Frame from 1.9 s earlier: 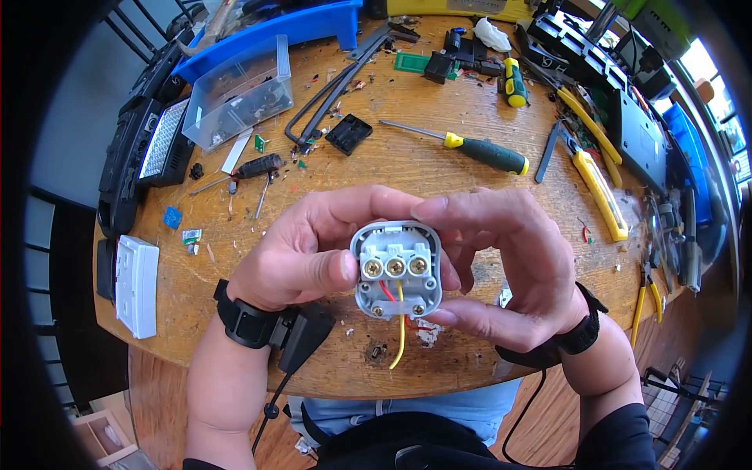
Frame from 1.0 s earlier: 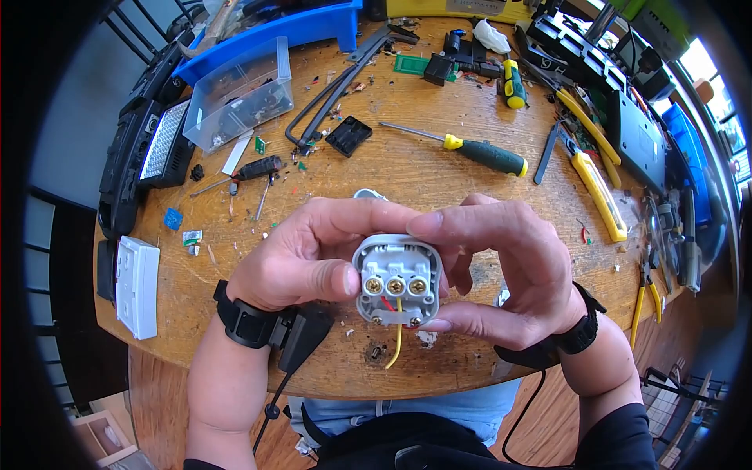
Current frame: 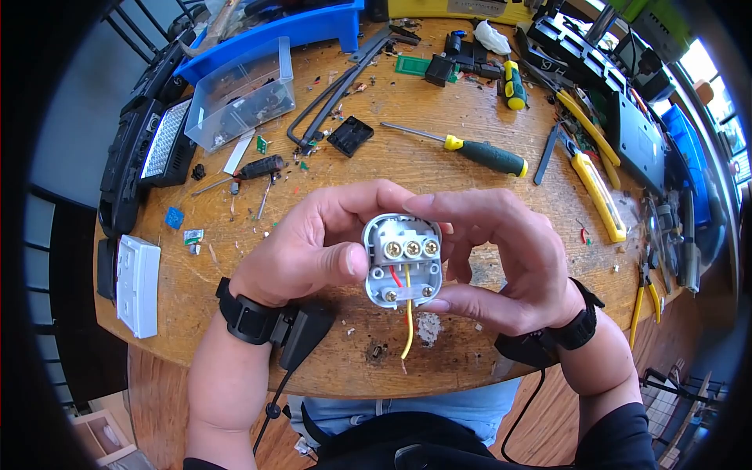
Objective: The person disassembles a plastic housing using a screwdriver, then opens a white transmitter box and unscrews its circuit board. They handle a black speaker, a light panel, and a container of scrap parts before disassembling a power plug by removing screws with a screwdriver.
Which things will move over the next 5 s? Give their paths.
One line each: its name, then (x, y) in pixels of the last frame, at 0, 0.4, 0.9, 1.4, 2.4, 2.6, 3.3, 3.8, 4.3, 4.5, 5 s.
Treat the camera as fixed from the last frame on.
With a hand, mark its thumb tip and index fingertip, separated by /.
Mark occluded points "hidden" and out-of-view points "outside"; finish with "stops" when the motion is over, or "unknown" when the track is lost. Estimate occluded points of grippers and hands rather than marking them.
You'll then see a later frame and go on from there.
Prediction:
white power plug with red and yellow wires: (403, 261) (408, 249) (412, 249) (430, 260) (432, 262) (432, 262) (429, 252) stops
left hand: (355, 264)/(420, 209) (360, 250)/(418, 208) (363, 247)/(419, 213) (389, 256)/(424, 258) (387, 234)/(398, 291) (384, 237)/(406, 277) (418, 298)/(436, 269) (418, 304)/(422, 273) stops
right hand: (430, 315)/(427, 206) (424, 296)/(421, 201) (424, 302)/(421, 204) (442, 281)/(436, 245) (445, 267)/(449, 262) (445, 265)/(452, 265) (439, 259)/(455, 262) (426, 315)/(455, 269) (426, 314)/(454, 271) (426, 315)/(453, 270) (428, 310)/(451, 263)

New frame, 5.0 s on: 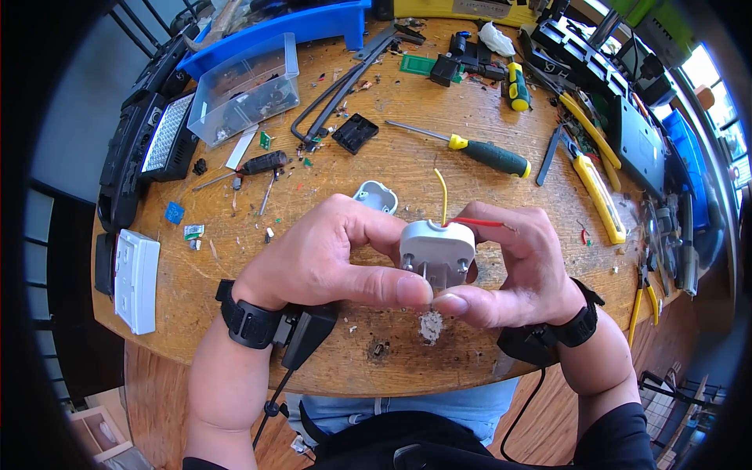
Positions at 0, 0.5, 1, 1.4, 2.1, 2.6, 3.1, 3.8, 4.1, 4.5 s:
white power plug with red and yellow wires: (437, 253) (438, 239) (433, 249) (418, 209) (414, 213) (425, 235) (425, 236) (405, 218) (343, 168) (345, 169)
long screwdriver with green and yellow handle: (465, 145) (465, 145) (465, 145) (465, 145) (465, 145) (465, 145) (465, 145) (465, 145) (465, 147) (487, 108)
left hand: (428, 298)/(426, 272) (390, 252)/(420, 255) (400, 277)/(433, 228) (393, 259)/(415, 173) (383, 233)/(419, 177) (388, 242)/(428, 216) (390, 244)/(432, 220) (360, 249)/(424, 163) (277, 169)/(380, 126) (274, 166)/(380, 121)
right hand: (434, 307)/(457, 260) (435, 292)/(439, 214) (450, 258)/(433, 195) (474, 211)/(454, 188) (457, 273)/(443, 288) (465, 316)/(457, 324) (466, 322)/(459, 326) (461, 283)/(455, 294) (500, 149)/(522, 136) (516, 135)/(526, 124)

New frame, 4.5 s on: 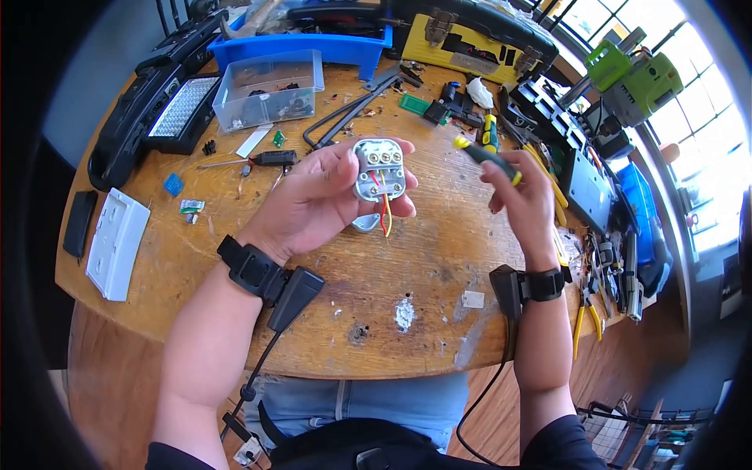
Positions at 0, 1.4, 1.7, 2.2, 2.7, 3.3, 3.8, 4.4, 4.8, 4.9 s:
white power plug with red and yellow wires: (378, 169) (358, 149) (365, 160) (364, 168) stops
long screwdriver with green and yellow handle: (469, 148) (478, 169) (485, 176) (483, 181) (484, 189) stops
left hand: (345, 151)/(400, 143) (340, 126)/(374, 130) (348, 130)/(381, 144) (356, 142)/(382, 155) (362, 142)/(384, 160) (356, 139)/(381, 158) (364, 148)/(384, 164) (361, 140)/(383, 159) stops
right hand: (486, 170)/(494, 164) (536, 200)/(529, 166) (566, 187)/(526, 167) (540, 173)/(532, 171) (543, 182)/(532, 159) (524, 177)/(525, 151) (533, 175)/(533, 146) (551, 189)/(537, 147) (548, 182)/(540, 143) (538, 182)/(529, 149)

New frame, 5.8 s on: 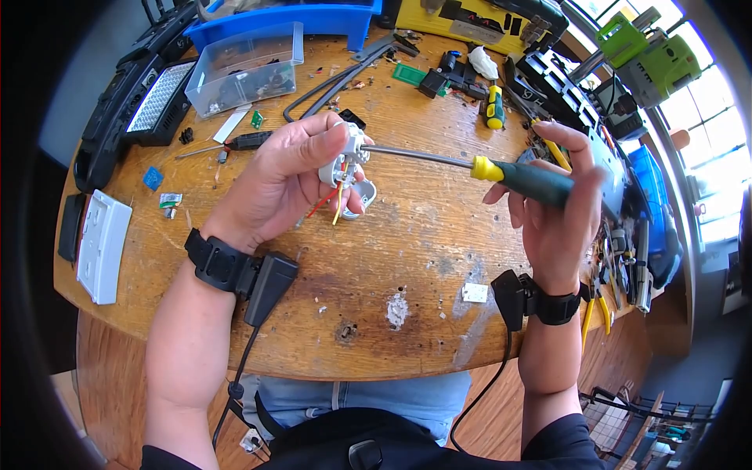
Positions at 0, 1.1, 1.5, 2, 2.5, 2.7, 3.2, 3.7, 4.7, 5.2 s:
right hand: (581, 165)/(541, 122) (554, 166)/(537, 121) (556, 167)/(537, 128) (542, 158)/(535, 124) (561, 156)/(535, 128) (577, 156)/(552, 118) (580, 173)/(561, 126) (609, 186)/(563, 116) (563, 156)/(544, 108) (572, 161)/(546, 113)

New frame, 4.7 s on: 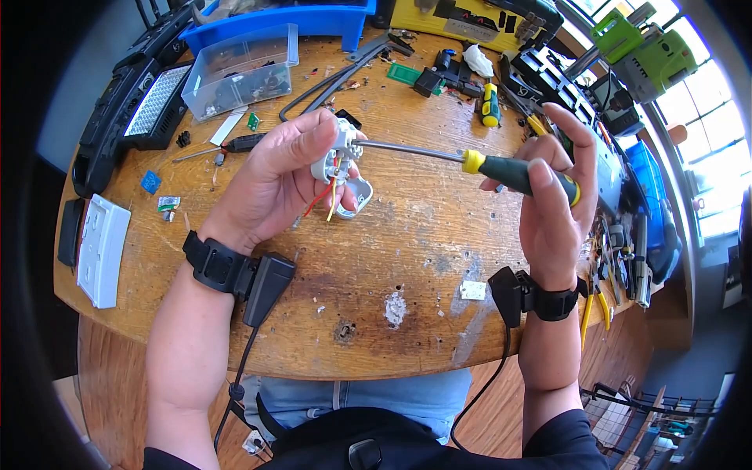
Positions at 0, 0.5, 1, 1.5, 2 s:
long screwdriver with green and yellow handle: (477, 162) (483, 163) (496, 165) (488, 169) (489, 168)
right hand: (558, 151)/(538, 105) (566, 157)/(540, 110) (573, 151)/(532, 140) (562, 153)/(527, 145) (563, 153)/(527, 145)

